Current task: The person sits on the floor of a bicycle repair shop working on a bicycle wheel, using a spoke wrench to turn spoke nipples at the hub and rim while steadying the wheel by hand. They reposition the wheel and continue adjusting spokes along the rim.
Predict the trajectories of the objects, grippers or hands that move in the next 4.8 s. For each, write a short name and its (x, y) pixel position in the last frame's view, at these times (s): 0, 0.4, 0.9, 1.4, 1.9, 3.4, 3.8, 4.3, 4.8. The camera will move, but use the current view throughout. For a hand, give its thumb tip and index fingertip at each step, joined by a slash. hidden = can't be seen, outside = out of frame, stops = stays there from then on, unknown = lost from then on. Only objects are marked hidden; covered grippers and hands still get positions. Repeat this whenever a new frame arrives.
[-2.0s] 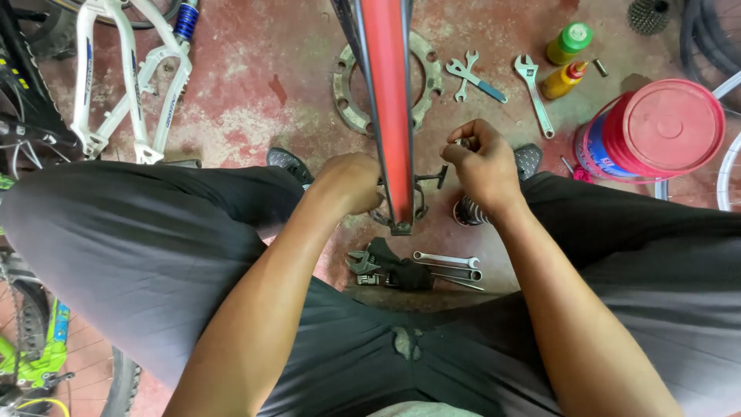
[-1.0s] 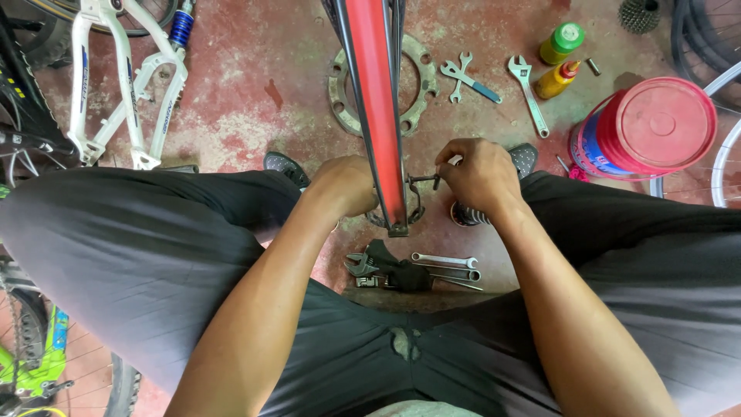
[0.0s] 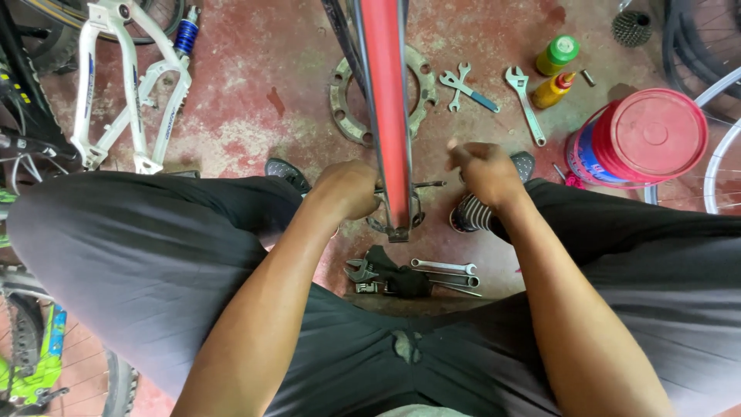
left hand: (376, 202)/(367, 194) (380, 190)/(368, 190) (381, 194)/(371, 188) (382, 197)/(373, 194) (378, 192)/(374, 192) (348, 89)/(370, 115) (350, 101)/(362, 121) (350, 100)/(362, 115) (351, 102)/(361, 114)
right hand: (454, 156)/(449, 171) (435, 190)/(435, 196) (442, 174)/(446, 189) (437, 177)/(446, 182) (441, 173)/(436, 177) (444, 160)/(425, 144) (443, 164)/(431, 156) (449, 149)/(441, 167) (446, 157)/(438, 172)

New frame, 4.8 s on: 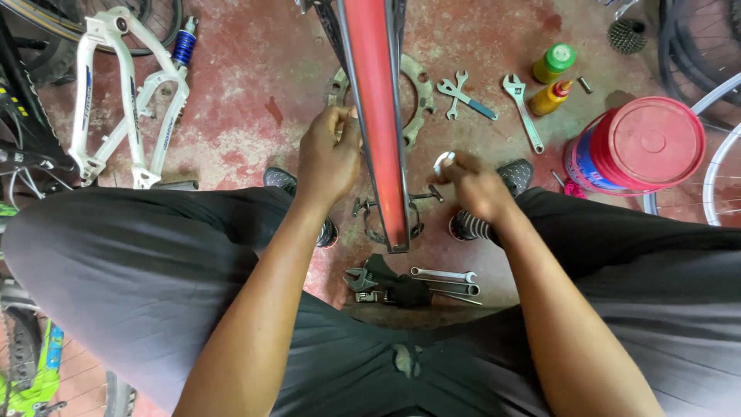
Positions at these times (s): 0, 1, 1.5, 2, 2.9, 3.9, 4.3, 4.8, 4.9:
bicycle wheel with red rim tape: (376, 104) (385, 105) (394, 106) (385, 106) (373, 106) stops
left hand: (350, 112)/(360, 123) (358, 114)/(390, 158) (329, 90)/(370, 129) (335, 96)/(360, 123) (351, 110)/(361, 126) (350, 108)/(364, 130) (350, 109)/(363, 131) (356, 113)/(364, 128) (358, 113)/(364, 129)
right hand: (445, 164)/(437, 179) (450, 154)/(441, 170) (453, 156)/(443, 170) (451, 156)/(441, 169) (451, 155)/(443, 169) (458, 167)/(437, 158) stops

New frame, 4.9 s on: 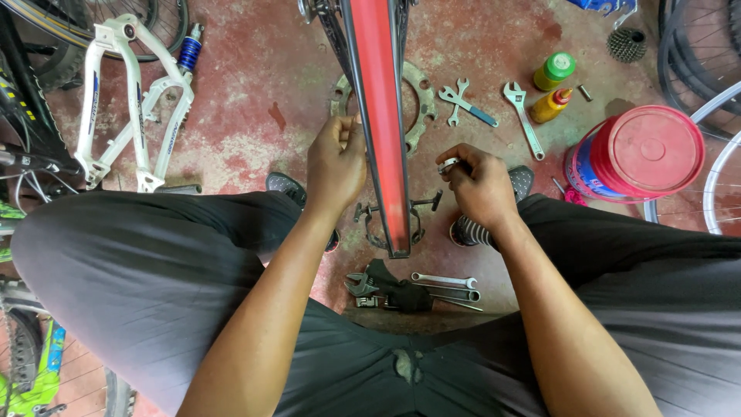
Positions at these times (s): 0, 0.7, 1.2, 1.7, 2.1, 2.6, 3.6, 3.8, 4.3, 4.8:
bicycle wheel with red rim tape: (380, 107) (381, 106) (397, 109) (395, 107) (393, 107) (388, 106) (394, 109) (409, 108) (421, 120) (411, 107)
left hand: (360, 116)/(366, 132) (355, 109)/(374, 128) (330, 94)/(347, 117) (341, 100)/(351, 121) (342, 101)/(352, 123) (345, 105)/(355, 125) (352, 118)/(359, 134) (347, 120)/(356, 137) (362, 125)/(371, 124) (354, 94)/(361, 110)
right hand: (459, 172)/(439, 164) (458, 172)/(438, 164) (454, 171)/(441, 170) (458, 165)/(442, 161) (444, 177)/(445, 185) (434, 188)/(442, 218) (439, 175)/(449, 197) (443, 169)/(448, 187) (477, 173)/(472, 196) (437, 138)/(443, 161)

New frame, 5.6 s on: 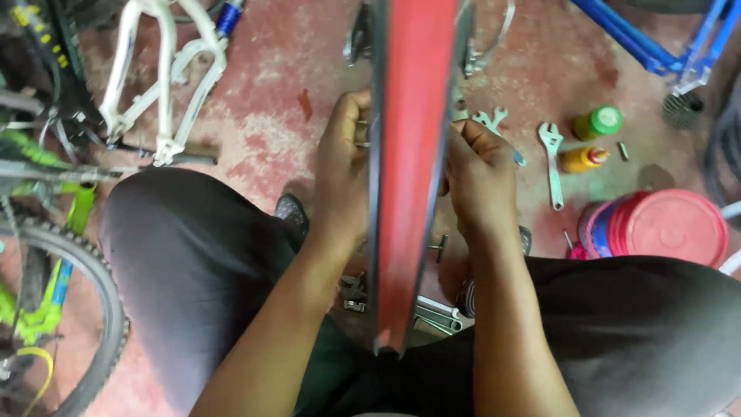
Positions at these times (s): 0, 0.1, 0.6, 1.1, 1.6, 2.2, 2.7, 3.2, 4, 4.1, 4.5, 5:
bicycle wheel with red rim tape: (411, 156) (429, 153) (433, 149) (392, 146) (416, 170) (407, 156) (361, 172) (430, 160) (461, 213) (455, 216) (436, 223) (421, 207)
small round silver spoke wrench: hidden hidden hidden hidden hidden hidden hidden hidden (437, 206) (437, 211) (429, 220) (457, 218)
left hand: (395, 120)/(392, 100) (386, 113)/(382, 104) (347, 154)/(382, 159) (335, 165)/(368, 174) (387, 155)/(397, 180) (331, 180)/(352, 184) (296, 186)/(323, 185) (286, 154)/(304, 161) (386, 177)/(413, 184) (379, 180)/(407, 179) (373, 196)/(407, 196) (365, 187)/(389, 189)
right hand: (447, 129)/(431, 150) (444, 122)/(430, 144) (459, 101)/(445, 88) (409, 145)/(403, 142) (432, 214)/(422, 242) (451, 196)/(440, 210) (448, 197)/(423, 208) (496, 208)/(476, 209) (435, 226)/(430, 193) (437, 233)/(432, 197) (438, 224)/(436, 204) (453, 227)/(449, 207)

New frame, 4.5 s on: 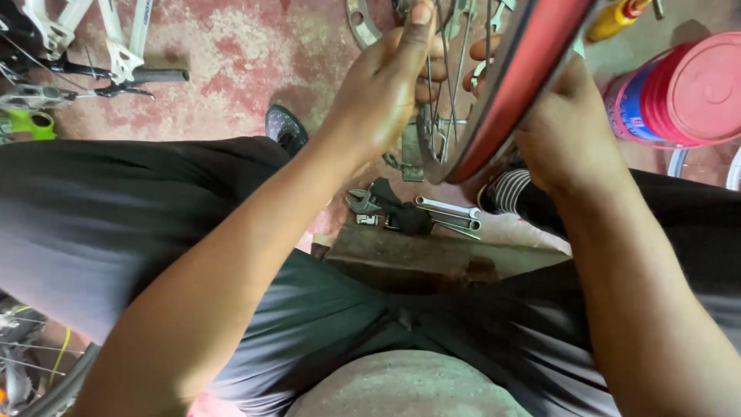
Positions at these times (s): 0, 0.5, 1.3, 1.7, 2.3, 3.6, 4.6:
bicycle wheel with red rim tape: (492, 75) (469, 58) (465, 37) outside outside outside outside
small round silver spoke wrench: (479, 76) (517, 68) (521, 51) (509, 52) (475, 62) hidden hidden
left hand: (415, 24)/(443, 52) (396, 24)/(420, 43) (389, 6)/(402, 31) (370, 5)/(377, 45) outside/(409, 33) (385, 5)/(396, 24) outside/(388, 5)
right hand: (494, 78)/(487, 53) (512, 82)/(505, 56) (518, 64)/(511, 35) (505, 76)/(495, 34) (524, 43)/(489, 40) (471, 68)/(469, 64) (468, 76)/(461, 73)

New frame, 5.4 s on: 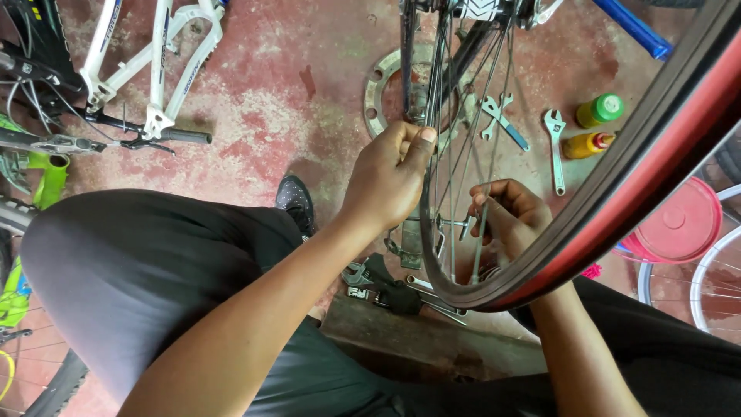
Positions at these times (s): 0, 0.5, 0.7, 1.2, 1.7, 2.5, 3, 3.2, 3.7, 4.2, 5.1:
bicycle wheel with red rim tape: (556, 145) (554, 145) (555, 146) (555, 144) (553, 141) (560, 151) (557, 150) (557, 152) (559, 158) (519, 160) (505, 166)
left hand: (426, 136)/(429, 148) (428, 133)/(430, 146) (428, 132)/(432, 147) (444, 128)/(442, 152) (456, 130)/(452, 157) (429, 153)/(428, 150) (432, 159)/(444, 159) (432, 161)/(445, 163) (452, 145)/(452, 159) (457, 142)/(443, 167) (437, 157)/(445, 162)

